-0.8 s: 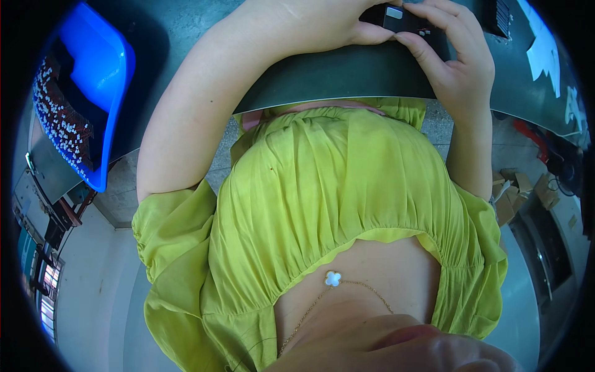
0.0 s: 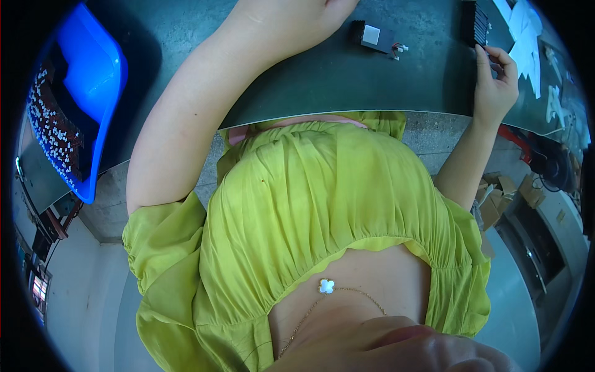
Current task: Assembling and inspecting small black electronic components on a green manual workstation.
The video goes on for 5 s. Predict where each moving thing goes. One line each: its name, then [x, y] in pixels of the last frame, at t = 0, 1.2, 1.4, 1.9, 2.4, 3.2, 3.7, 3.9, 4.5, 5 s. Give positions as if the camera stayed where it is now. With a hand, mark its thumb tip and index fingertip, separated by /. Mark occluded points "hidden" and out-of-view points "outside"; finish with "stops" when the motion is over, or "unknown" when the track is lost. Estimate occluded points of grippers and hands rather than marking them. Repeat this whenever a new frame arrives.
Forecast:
small black component with silver patch and wires: [376, 38] [376, 38] [376, 38] [376, 38] [376, 38] [383, 43] [385, 46] [382, 45] stops
black adhesive tape strip: hidden outside outside outside [417, 19] [399, 24] [399, 36] [395, 39] hidden hidden
left hand: outside outside outside outside outside [358, 48]/[360, 21] [354, 47]/[355, 21] stops
right hand: [476, 46]/[485, 42] outside outside outside [442, 31]/[443, 20] [418, 42]/[421, 30] [400, 45]/[405, 46] [400, 38]/[403, 42] [398, 38]/[401, 42] [391, 36]/[394, 40]

